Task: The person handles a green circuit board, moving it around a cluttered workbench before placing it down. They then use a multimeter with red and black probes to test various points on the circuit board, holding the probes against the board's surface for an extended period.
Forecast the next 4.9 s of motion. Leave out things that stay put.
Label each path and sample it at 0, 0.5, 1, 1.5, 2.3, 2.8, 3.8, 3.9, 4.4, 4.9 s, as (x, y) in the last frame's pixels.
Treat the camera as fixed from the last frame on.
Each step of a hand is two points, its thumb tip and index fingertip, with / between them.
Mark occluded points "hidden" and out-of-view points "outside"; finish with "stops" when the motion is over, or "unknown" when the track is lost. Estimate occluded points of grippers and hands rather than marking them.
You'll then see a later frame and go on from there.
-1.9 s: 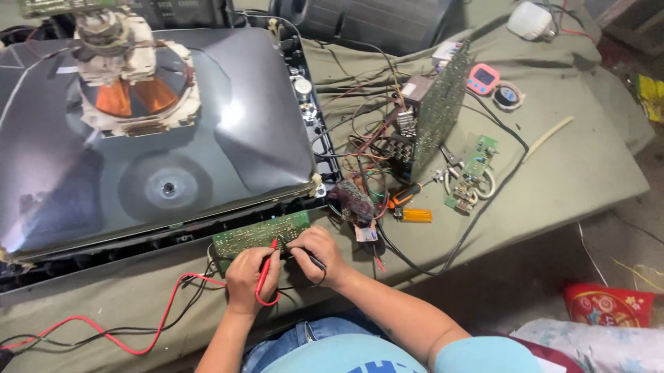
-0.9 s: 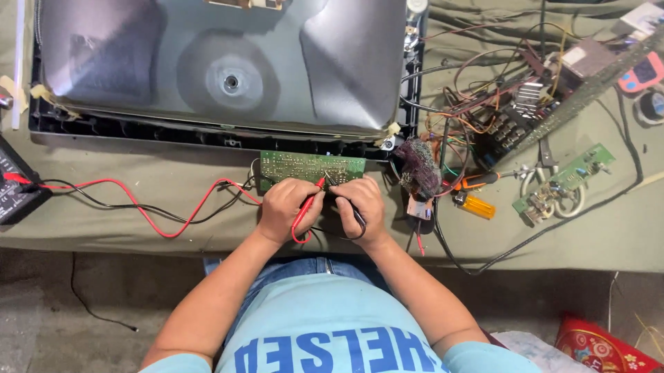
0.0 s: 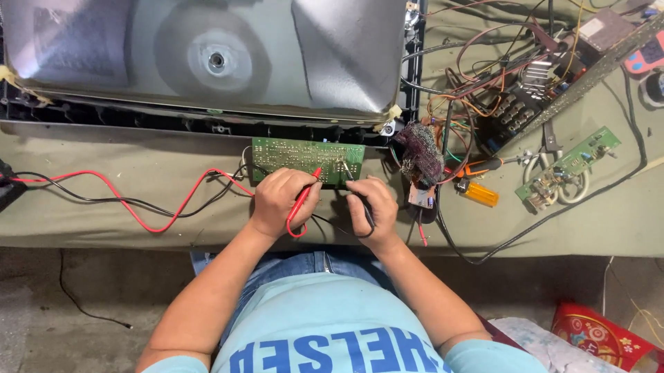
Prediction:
black multimeter probe: (362, 201) (358, 205) (358, 205) (359, 206) (358, 209) (359, 203) (355, 200) (354, 201) (351, 186) (350, 187)
right hand: (349, 195)/(345, 185) (343, 196)/(337, 188) (343, 196)/(336, 191) (343, 196)/(337, 192) (343, 196)/(335, 192) (343, 195)/(339, 185) (340, 193)/(342, 184) (337, 189)/(341, 184) (333, 173)/(336, 171) (332, 173)/(335, 171)

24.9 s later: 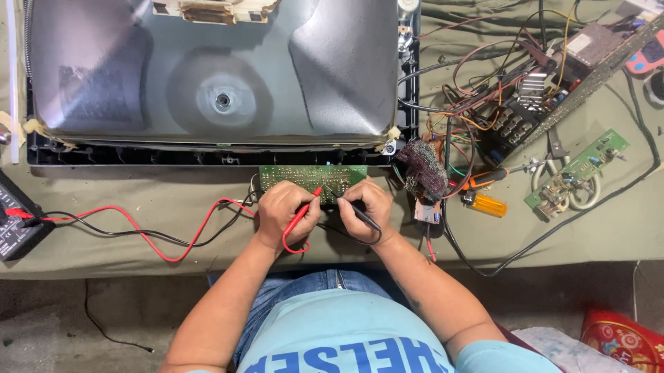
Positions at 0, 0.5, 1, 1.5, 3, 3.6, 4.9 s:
red multimeter probe: (303, 211) (303, 209) (302, 209) (302, 210) (302, 208) (286, 207) (293, 208)
left hand: (317, 195)/(311, 202) (315, 194)/(312, 201) (315, 194)/(311, 201) (316, 194)/(311, 201) (313, 194)/(310, 199) (296, 190)/(295, 195) (308, 194)/(304, 196)

